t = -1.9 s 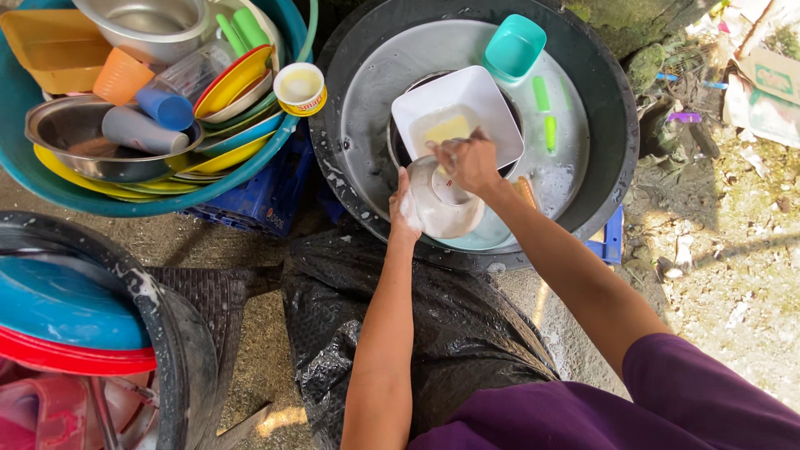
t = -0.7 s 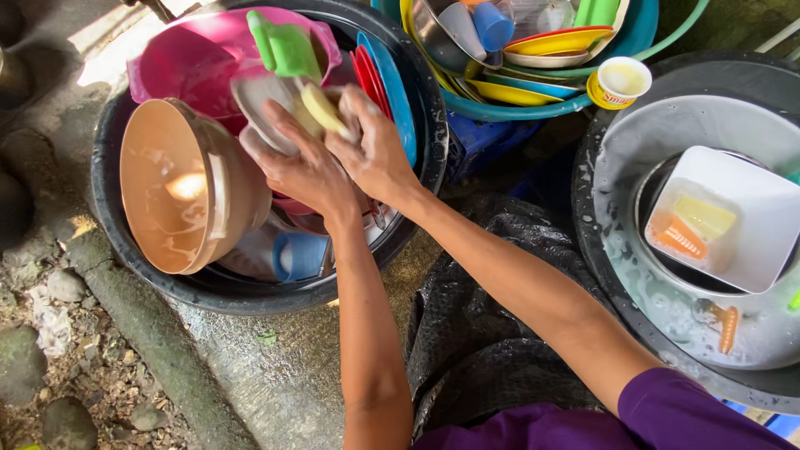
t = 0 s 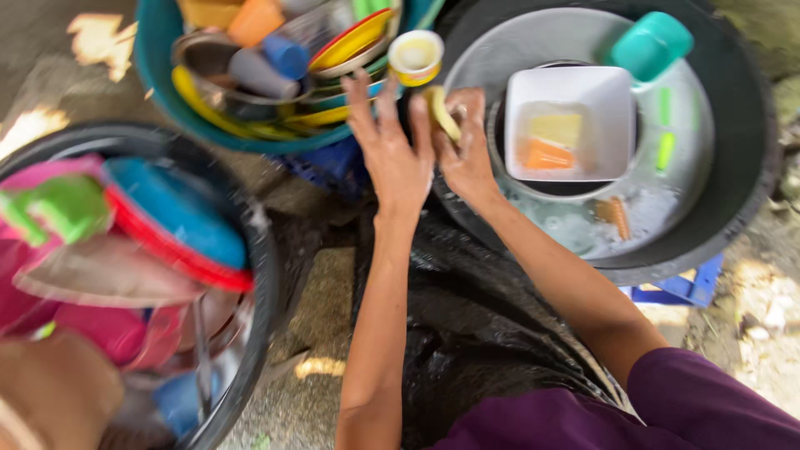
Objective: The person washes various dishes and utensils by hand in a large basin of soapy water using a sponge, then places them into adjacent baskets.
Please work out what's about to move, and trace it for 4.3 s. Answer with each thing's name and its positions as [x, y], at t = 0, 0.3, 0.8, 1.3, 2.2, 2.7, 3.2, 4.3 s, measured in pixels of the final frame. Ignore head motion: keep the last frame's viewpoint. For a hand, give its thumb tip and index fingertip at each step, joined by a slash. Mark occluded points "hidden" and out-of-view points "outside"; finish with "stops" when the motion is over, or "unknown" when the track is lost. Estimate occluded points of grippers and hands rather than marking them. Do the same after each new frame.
round yellow sponge: [442, 114] [530, 133] [514, 184] [607, 138] [489, 185] [498, 194] [564, 212] [587, 152]
square white bowl with navy and red sides: [570, 124] [570, 124] [549, 134] [554, 135] [533, 133] [543, 144] [562, 181] [571, 192]
left hand: [419, 102]/[391, 73] [506, 172]/[495, 144] [496, 188]/[470, 170] [453, 158]/[468, 162] [474, 159]/[477, 162] [503, 161]/[458, 143] [515, 167]/[493, 148] [524, 183]/[507, 164]
right hand: [443, 130]/[446, 101] [524, 149]/[515, 125] [508, 199]/[501, 188] [587, 119]/[580, 118] [486, 189]/[484, 152] [511, 188]/[487, 190] [555, 231]/[541, 215] [586, 163]/[585, 150]

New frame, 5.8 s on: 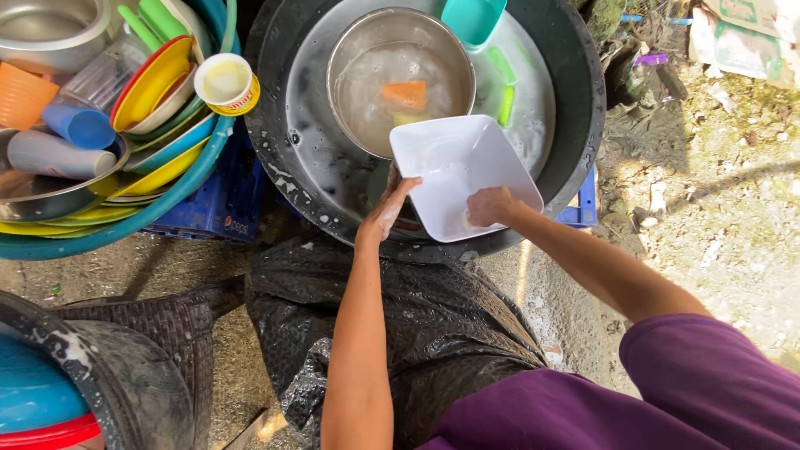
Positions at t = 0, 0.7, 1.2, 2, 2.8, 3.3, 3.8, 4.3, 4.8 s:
round yellow sponge: [476, 212] [470, 203] [408, 146] [428, 223] [466, 193] [421, 180] [434, 214] [443, 218] [441, 211]
right hand: [470, 211]/[479, 212] [474, 209]/[477, 211] [413, 153]/[415, 143] [435, 212]/[414, 222] [475, 203]/[469, 196] [425, 186]/[420, 176] [428, 211]/[422, 204] [432, 211]/[427, 202] [433, 205]/[427, 191]

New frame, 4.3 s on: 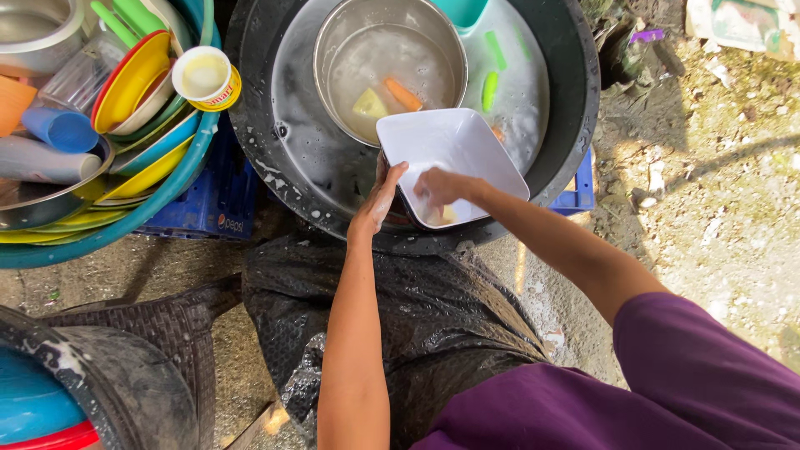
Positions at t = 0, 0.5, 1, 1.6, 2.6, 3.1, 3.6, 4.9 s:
round yellow sponge: [439, 210] [437, 203] [432, 211] [458, 202] [458, 192] [420, 195] [456, 200] [450, 161]
right hand: [428, 204]/[423, 194] [429, 198]/[423, 183] [423, 202]/[423, 198] [456, 203]/[464, 194] [460, 196]/[466, 185] [414, 188]/[415, 178] [460, 210]/[459, 189] [455, 173]/[443, 161]

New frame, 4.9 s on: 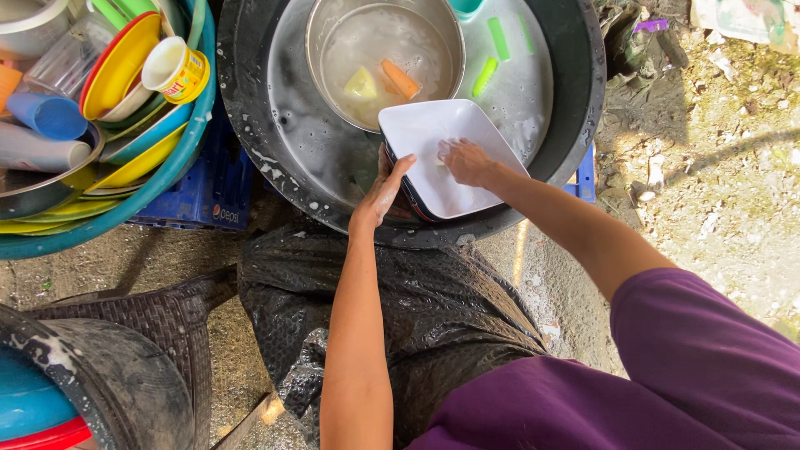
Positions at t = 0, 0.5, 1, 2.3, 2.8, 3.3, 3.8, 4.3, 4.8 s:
round yellow sponge: [450, 155] [429, 205] [464, 143] [469, 133] [338, 169] [431, 60] [493, 105] [352, 170] [431, 114]
square white bowl with navy and red sides: [451, 159] [452, 159] [435, 163] [392, 118] [406, 126] [426, 149] [416, 135] [415, 128] [409, 145]
left hand: [414, 160]/[379, 144] [399, 152]/[383, 140] [338, 150]/[374, 154] [319, 164]/[336, 146] [330, 161]/[348, 147] [335, 157]/[359, 150] [330, 162]/[354, 145] [341, 171]/[346, 154] [335, 163]/[360, 154]
right hand: [455, 167]/[443, 155] [415, 204]/[429, 212] [428, 169]/[423, 154] [475, 146]/[482, 115] [351, 198]/[346, 181] [427, 65]/[416, 60] [487, 110]/[488, 92] [353, 197]/[350, 171] [447, 152]/[432, 99]

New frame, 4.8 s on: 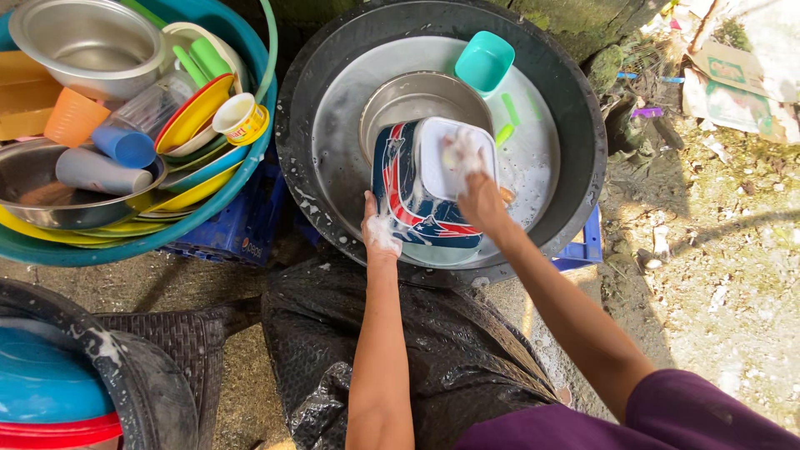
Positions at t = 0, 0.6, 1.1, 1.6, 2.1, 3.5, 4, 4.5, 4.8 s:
round yellow sponge: [455, 155] [521, 154] [346, 168] outside outside [424, 208] [403, 212] [435, 176] [461, 148]
square white bowl with navy and red sides: [432, 181] [476, 117] [133, 192] outside outside hidden hidden hidden hidden
stainless steel mixing bowl: [422, 125] [422, 125] [422, 125] [422, 125] [422, 125] [431, 147] [422, 181] [456, 127] [461, 138]
left hand: [366, 192]/[387, 186] [454, 152]/[449, 141] [267, 215]/[255, 230] outside outside [401, 229]/[373, 206] [348, 201]/[360, 205] [355, 195]/[377, 194] [342, 198]/[373, 187]
right hand: [467, 188]/[457, 143] [510, 138]/[501, 126] [337, 159]/[334, 160] outside outside [425, 220]/[423, 219] [388, 219]/[393, 207] [545, 110]/[524, 92] [440, 156]/[444, 151]

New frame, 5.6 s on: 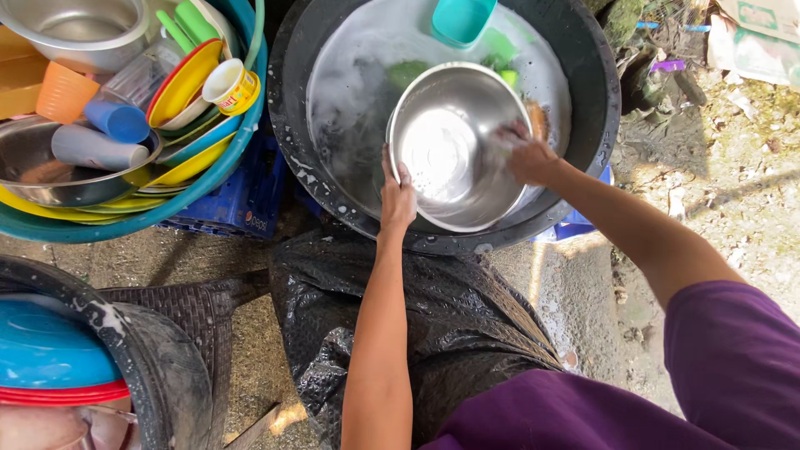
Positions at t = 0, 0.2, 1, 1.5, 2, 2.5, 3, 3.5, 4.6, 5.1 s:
round yellow sponge: [505, 143] [480, 164] [469, 79] [455, 221] [418, 116] [426, 89] [521, 198] [475, 116] [427, 200] [575, 111]
stainless steel mixing bowl: [459, 146] [454, 144] [474, 149] [481, 155] [494, 152] [485, 154] [482, 154] [482, 153] [482, 164] [476, 138]
left hand: [397, 163]/[382, 148] [393, 156]/[376, 137] [408, 194]/[386, 146] [414, 193]/[393, 155] [413, 197]/[396, 165] [411, 192]/[405, 171] [414, 194]/[398, 159] [413, 190]/[400, 155] [421, 174]/[401, 156] [363, 165]/[387, 167]
right hand: [512, 178]/[506, 169] [460, 195]/[476, 154] [496, 86]/[455, 88] [461, 231]/[473, 229] [424, 134]/[417, 108] [446, 108]/[415, 95] [520, 189]/[524, 198] [481, 130]/[484, 117] [417, 211]/[427, 209] [540, 123]/[534, 123]

